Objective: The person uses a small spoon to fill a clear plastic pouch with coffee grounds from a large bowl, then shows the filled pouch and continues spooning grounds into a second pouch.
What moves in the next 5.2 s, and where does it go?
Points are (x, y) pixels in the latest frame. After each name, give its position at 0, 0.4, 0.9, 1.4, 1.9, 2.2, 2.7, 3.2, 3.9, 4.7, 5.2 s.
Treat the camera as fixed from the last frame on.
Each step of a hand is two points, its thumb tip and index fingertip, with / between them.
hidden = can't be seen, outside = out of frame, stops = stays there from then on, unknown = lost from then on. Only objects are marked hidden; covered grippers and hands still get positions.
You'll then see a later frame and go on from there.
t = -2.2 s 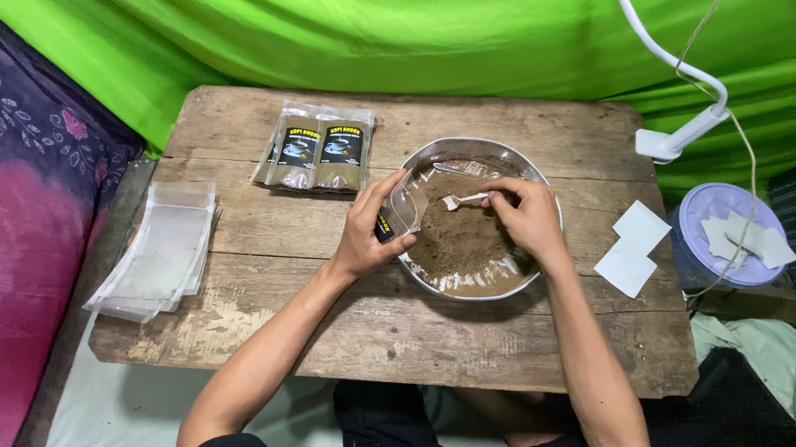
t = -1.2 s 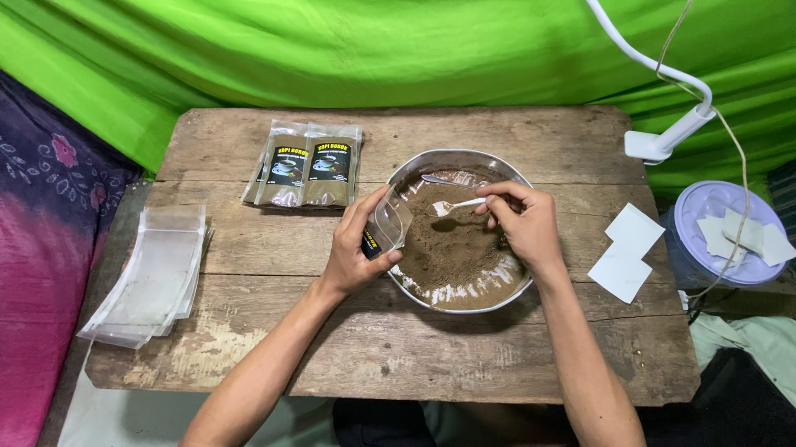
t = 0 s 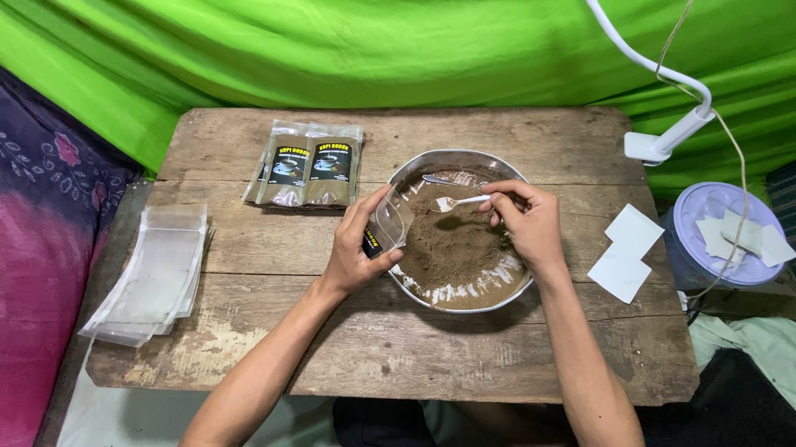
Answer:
small metal spoon: (463, 201) (463, 201) (464, 202) (463, 202) (464, 201) (465, 201) (469, 196) (469, 196) (470, 195) (471, 195) (480, 188)
right hand: (494, 197)/(483, 186) (494, 197)/(483, 187) (496, 198)/(485, 187) (494, 198)/(483, 188) (494, 197)/(485, 187) (495, 196)/(485, 186) (499, 193)/(490, 183) (500, 193)/(490, 182) (501, 191)/(492, 181) (502, 191)/(493, 182) (518, 186)/(510, 176)

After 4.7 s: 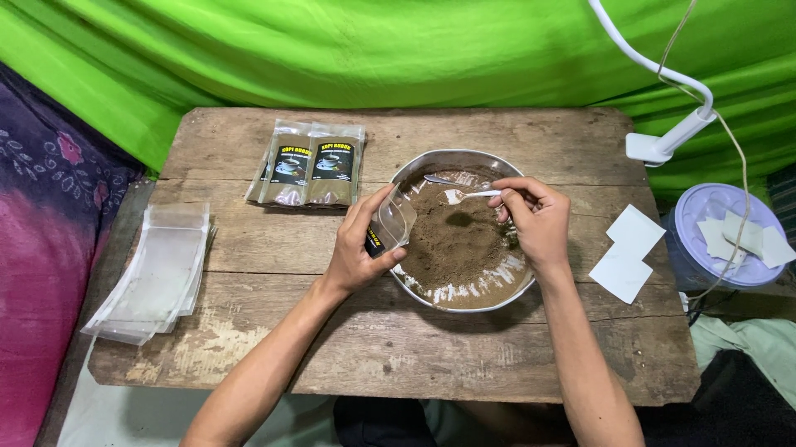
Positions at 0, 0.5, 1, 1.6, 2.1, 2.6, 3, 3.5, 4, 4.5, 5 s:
clear plastic pouch with black label: (389, 225) (389, 226) (388, 226) (389, 224) (390, 227) (389, 224) (391, 222) (346, 205) (366, 216) stops
small metal spoon: (473, 195) (482, 188) (457, 193) (451, 220) (460, 209) (474, 196) (430, 205) (475, 188) (453, 231) (465, 215) (472, 204)
left hand: (410, 255)/(394, 188) (411, 255)/(395, 189) (410, 255)/(393, 190) (409, 254)/(394, 187) (410, 256)/(395, 189) (411, 254)/(395, 189) (412, 254)/(395, 188) (372, 230)/(319, 163) (385, 258)/(357, 174) (380, 253)/(363, 176) (382, 258)/(370, 181)
right hand: (503, 191)/(495, 182) (520, 186)/(512, 175) (499, 208)/(485, 197) (476, 225)/(462, 218) (486, 209)/(474, 200) (508, 196)/(498, 185) (466, 232)/(456, 219) (510, 198)/(498, 188) (477, 233)/(464, 227) (495, 213)/(480, 203) (507, 198)/(498, 190)

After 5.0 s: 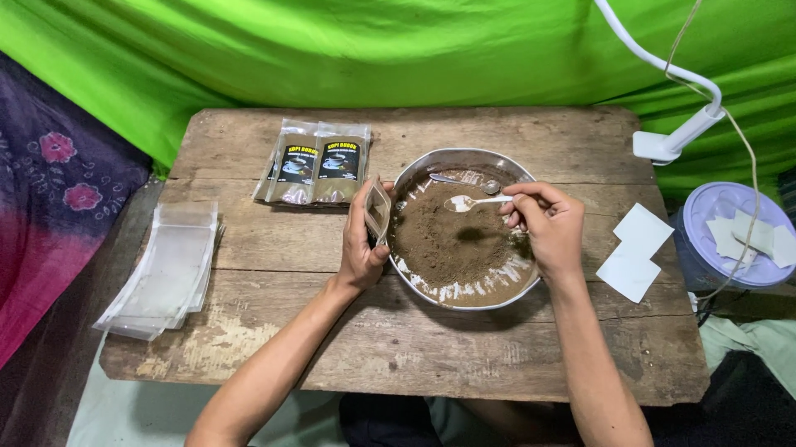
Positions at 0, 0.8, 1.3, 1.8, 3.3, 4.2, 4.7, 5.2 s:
small metal spoon: (480, 201) (440, 184) (465, 191) (469, 199) (432, 188) (496, 228) (495, 217) (469, 193)
left hand: (390, 254)/(378, 178) (401, 254)/(385, 183) (398, 251)/(384, 181) (400, 253)/(388, 185) stops
right hand: (515, 196)/(506, 187) (481, 213)/(468, 195) (493, 198)/(478, 190) (496, 201)/(483, 192) (471, 216)/(459, 201) (521, 229)/(508, 225) (527, 215)/(512, 209) (509, 187)/(500, 178)

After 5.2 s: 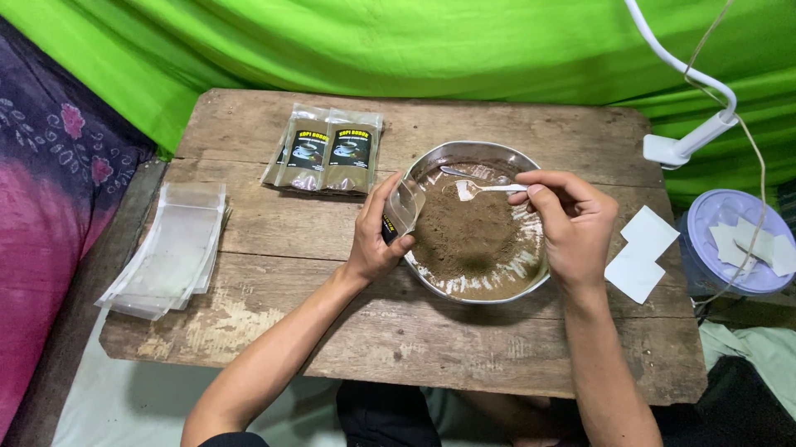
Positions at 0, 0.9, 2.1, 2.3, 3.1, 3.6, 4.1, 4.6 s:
clear plastic pouch with black label: (400, 211) (404, 212) (404, 211) (406, 210) (406, 60) (494, 83) (530, 124) (558, 130)
small metal spoon: (490, 189) (522, 206) (532, 215) (538, 212) (561, 214) (561, 214) hidden hidden
left hand: (418, 244)/(405, 177) (424, 247)/(409, 175) (429, 241)/(409, 174) (429, 238)/(408, 171) (356, 39)/outside (445, 100)/(496, 58) (518, 216)/(512, 206) (527, 222)/(489, 227)
right hand: (530, 185)/(521, 176) (549, 206)/(540, 200) (556, 199)/(553, 192) (569, 182)/(566, 180) (547, 142)/(543, 73) (526, 173)/(515, 140) (548, 213)/(535, 216) (557, 220)/(558, 230)

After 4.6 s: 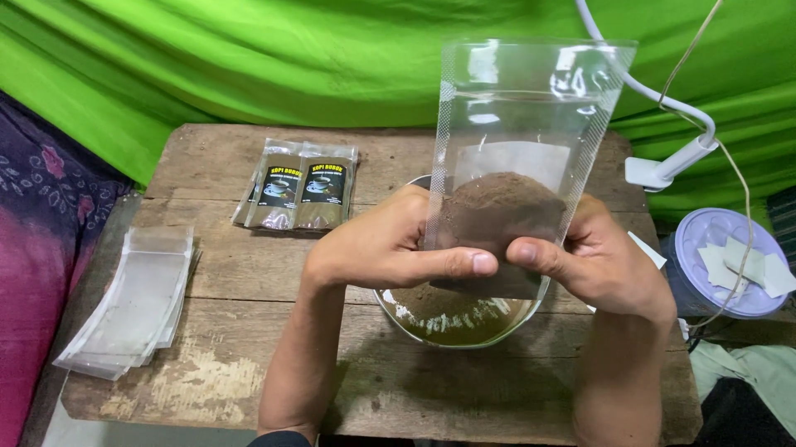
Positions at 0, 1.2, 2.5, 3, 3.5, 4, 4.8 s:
clear plastic pouch with black label: (512, 168) (552, 200) (538, 211) (514, 195) (519, 205) (529, 198) (575, 189)
left hand: (482, 265)/(450, 266) (497, 314)/(452, 293) (500, 327)/(510, 260) (505, 297)/(487, 282) (509, 288)/(489, 282) (509, 321)/(506, 268) (542, 301)/(482, 291)
right hand: (520, 254)/(524, 263) (511, 290)/(497, 265) (528, 304)/(515, 294) (536, 314)/(526, 287) (535, 314)/(522, 290) (543, 310)/(527, 287) (557, 291)/(549, 266)

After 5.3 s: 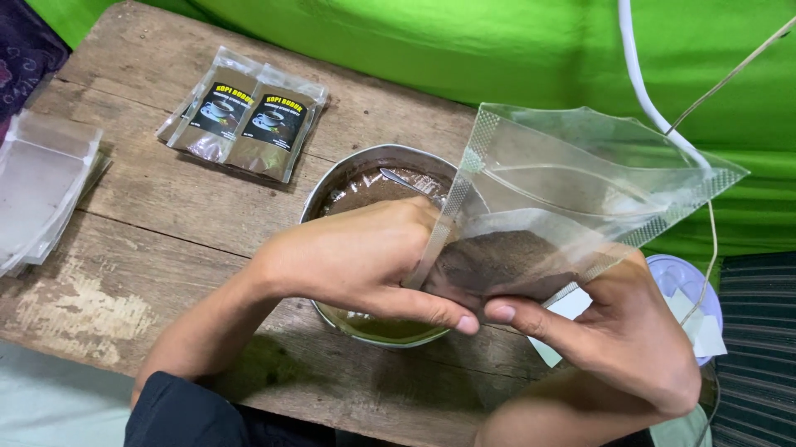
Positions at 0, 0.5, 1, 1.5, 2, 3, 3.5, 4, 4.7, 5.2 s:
clear plastic pouch with black label: (553, 211) (557, 210) (502, 187) (477, 189) (475, 182) (471, 180) (463, 174) (457, 175) (475, 185) (484, 195)
left hand: (464, 326)/(396, 292) (451, 343)/(403, 313) (426, 329)/(412, 296) (418, 315)/(429, 277) (415, 295)/(423, 270) (417, 302)/(437, 253) (413, 311)/(418, 281) (407, 321)/(417, 300) (414, 311)/(404, 288) (416, 318)/(428, 286)
right hand: (501, 315)/(502, 287) (498, 328)/(499, 300) (512, 330)/(517, 308) (550, 304)/(544, 156) (667, 312)/(590, 132) (658, 365)/(548, 141) (678, 328)/(593, 138) (484, 272)/(475, 237) (476, 306)/(473, 264) (478, 320)/(479, 277)

